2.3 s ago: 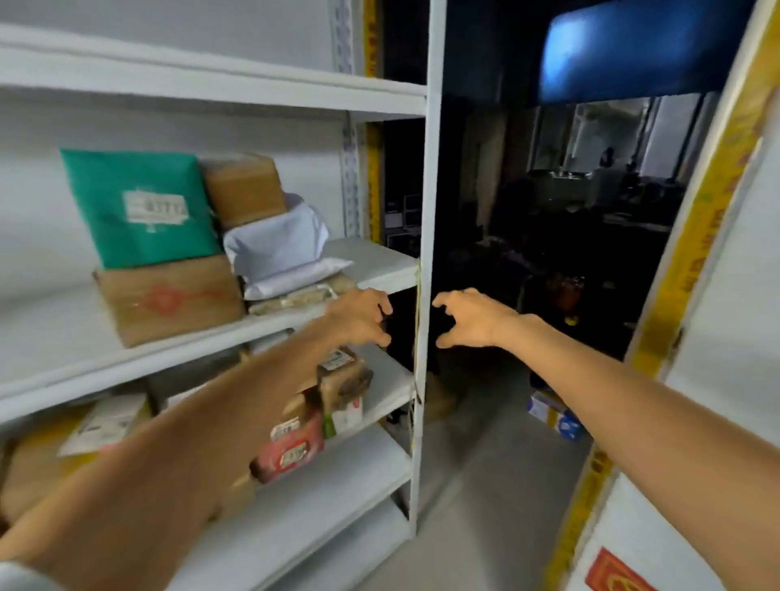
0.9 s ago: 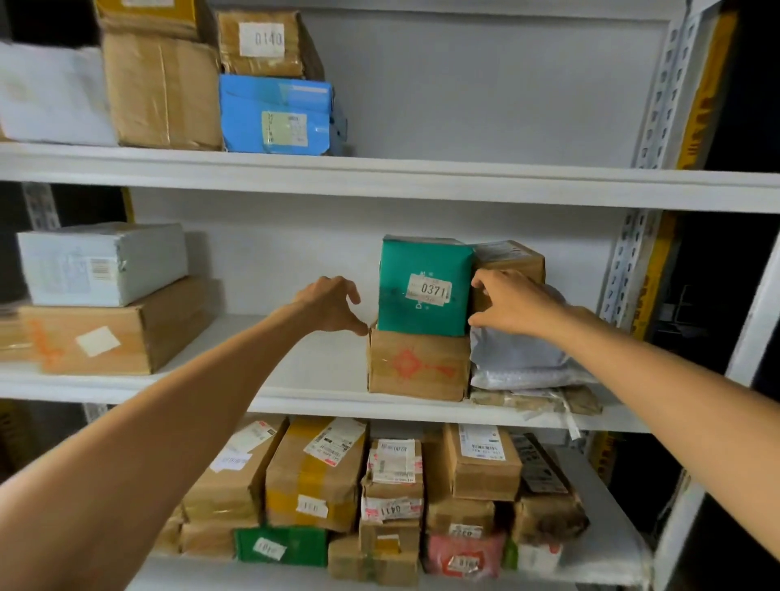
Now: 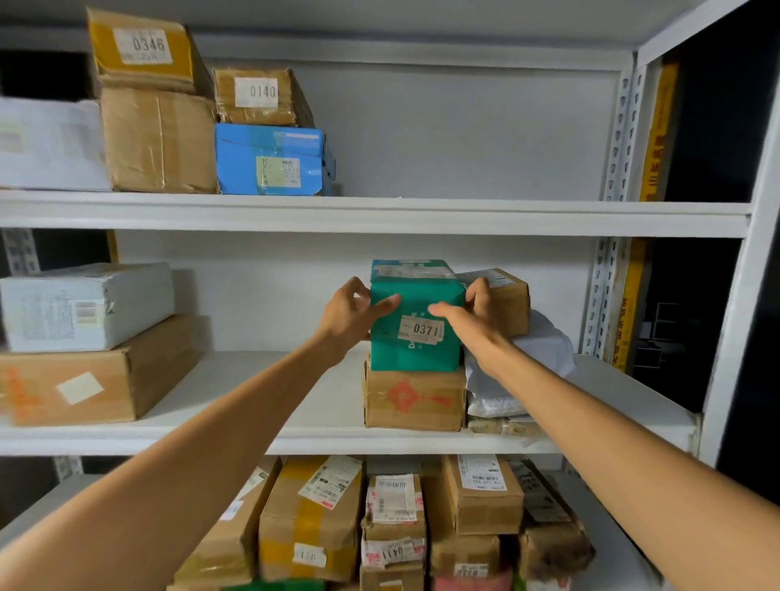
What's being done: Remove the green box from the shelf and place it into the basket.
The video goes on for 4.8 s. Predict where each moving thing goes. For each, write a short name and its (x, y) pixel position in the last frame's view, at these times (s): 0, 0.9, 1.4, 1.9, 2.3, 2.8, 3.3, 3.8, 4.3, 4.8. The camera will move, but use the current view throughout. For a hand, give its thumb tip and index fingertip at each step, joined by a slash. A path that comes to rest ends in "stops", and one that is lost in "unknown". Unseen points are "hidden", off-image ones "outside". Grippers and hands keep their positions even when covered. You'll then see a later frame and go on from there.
green box: (416, 317) (414, 318) (400, 328) (409, 401) outside hidden hidden hidden hidden hidden
left hand: (396, 293)/(371, 300) (383, 339)/(379, 298) (369, 378)/(359, 317) (364, 469)/(365, 393) outside/(533, 566) unknown
right hand: (434, 307)/(461, 298) (427, 334)/(442, 309) (408, 373)/(427, 326) (416, 476)/(451, 389) outside unknown

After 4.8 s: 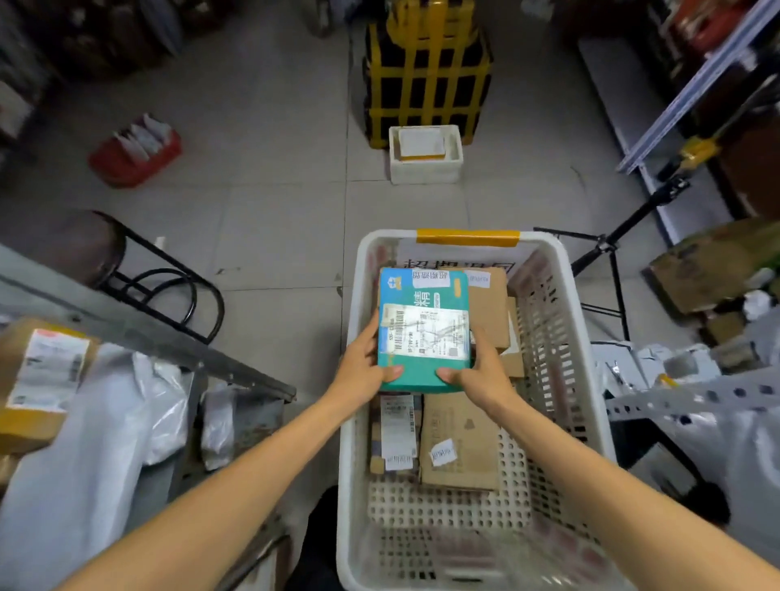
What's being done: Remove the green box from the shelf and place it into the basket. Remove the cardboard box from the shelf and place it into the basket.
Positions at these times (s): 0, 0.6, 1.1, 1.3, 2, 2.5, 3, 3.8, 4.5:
green box: (424, 329) (405, 278) (412, 283) (427, 307) (469, 507) hidden hidden hidden hidden
left hand: (400, 375)/(384, 311) (390, 320)/(383, 275) (386, 327)/(386, 279) (398, 355)/(401, 320) outside/(66, 573) unknown
right hand: (439, 372)/(454, 324) (419, 310)/(433, 279) (421, 314)/(431, 285) (436, 335)/(440, 294) (219, 561)/(151, 476) unknown

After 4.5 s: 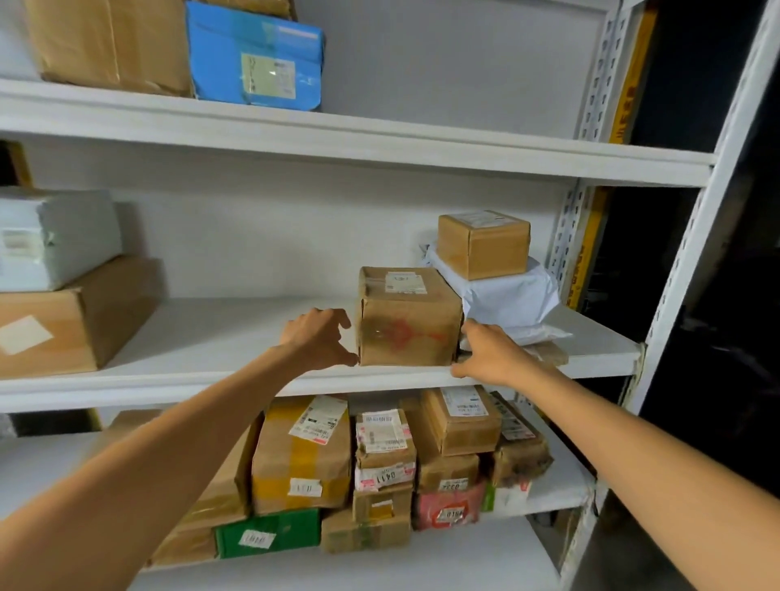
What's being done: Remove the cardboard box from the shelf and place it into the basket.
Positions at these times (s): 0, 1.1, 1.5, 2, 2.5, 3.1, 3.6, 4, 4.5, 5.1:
cardboard box with red stamp: (408, 317) (347, 322) (349, 323) (347, 322) (349, 317) (351, 309) (351, 308) (351, 308) (352, 307) (396, 335)
left hand: (365, 354)/(351, 321) (317, 296)/(297, 290) (308, 309)/(309, 307) (320, 301)/(313, 308) (319, 317)/(301, 285) (328, 338)/(307, 292) (322, 342)/(301, 287) (327, 343)/(297, 287) (317, 354)/(290, 295) (344, 404)/(340, 316)
right hand: (449, 371)/(457, 340) (379, 279)/(406, 285) (363, 306)/(374, 309) (362, 307)/(374, 313) (364, 308)/(376, 289) (373, 336)/(390, 290) (377, 346)/(389, 297) (377, 344)/(388, 294) (374, 351)/(397, 288) (405, 393)/(441, 319)

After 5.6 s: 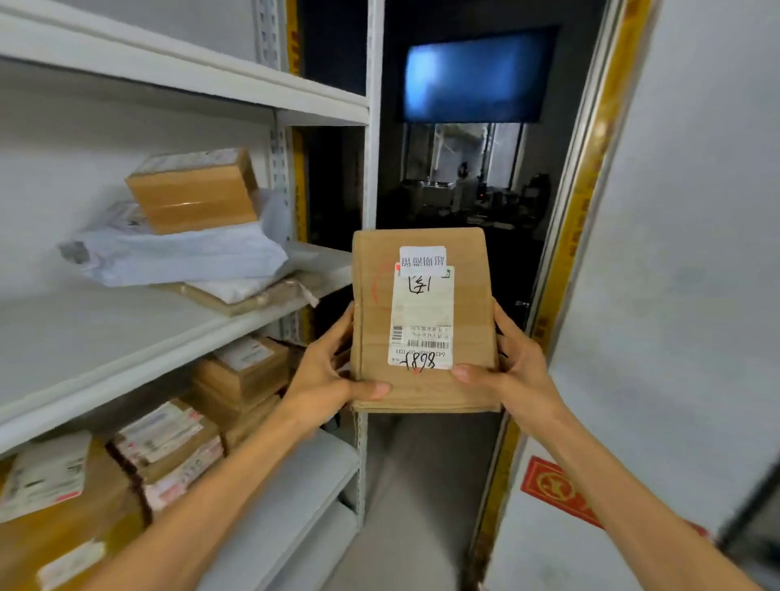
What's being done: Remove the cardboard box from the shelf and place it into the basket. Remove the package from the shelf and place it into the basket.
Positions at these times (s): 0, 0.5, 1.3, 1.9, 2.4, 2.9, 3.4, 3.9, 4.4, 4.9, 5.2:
cardboard box with red stamp: (424, 319) (702, 388) outside outside outside outside outside outside outside outside outside
left hand: (393, 400)/(364, 309) (643, 437)/(630, 353) outside outside outside outside outside outside outside outside outside
right hand: (444, 376)/(474, 296) (729, 448)/outside outside unknown

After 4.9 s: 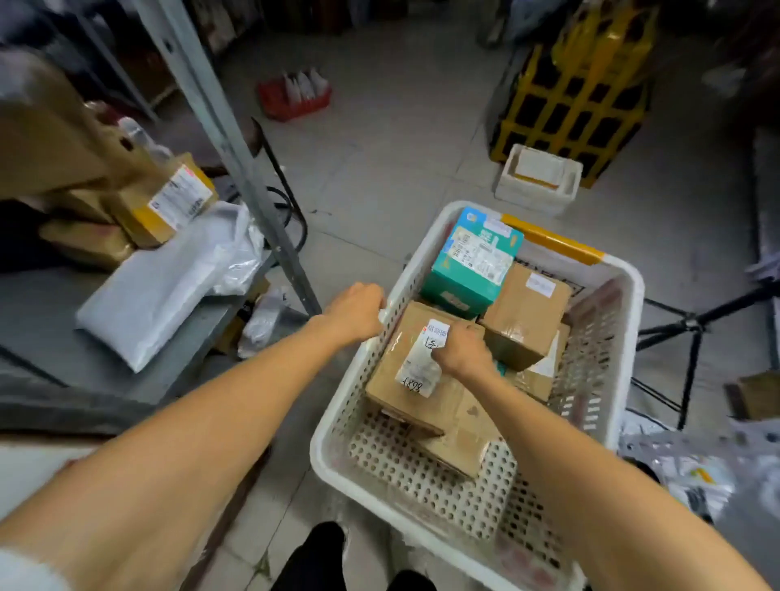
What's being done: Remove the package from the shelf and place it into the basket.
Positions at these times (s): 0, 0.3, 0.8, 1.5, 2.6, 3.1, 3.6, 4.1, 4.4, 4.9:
left hand: (377, 323)/(382, 306) (228, 335)/(222, 315) unknown
right hand: (435, 351)/(450, 332) (290, 332)/(293, 285) unknown

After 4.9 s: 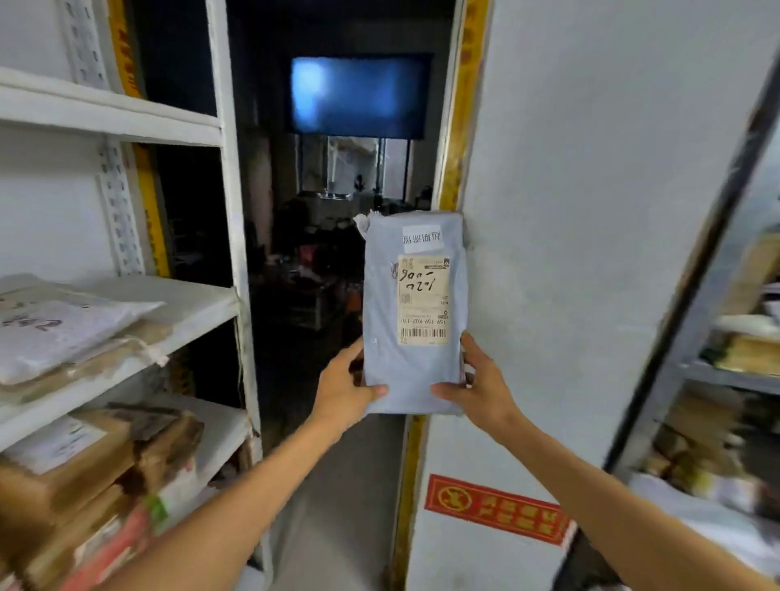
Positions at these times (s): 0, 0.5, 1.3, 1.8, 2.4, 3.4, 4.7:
gray-blue plastic mailer package: (414, 312) (749, 363) outside outside outside outside outside
left hand: (388, 392)/(372, 336) (681, 425)/(664, 362) outside outside outside outside outside
right hand: (431, 385)/(449, 328) (753, 457)/outside outside outside outside outside outside

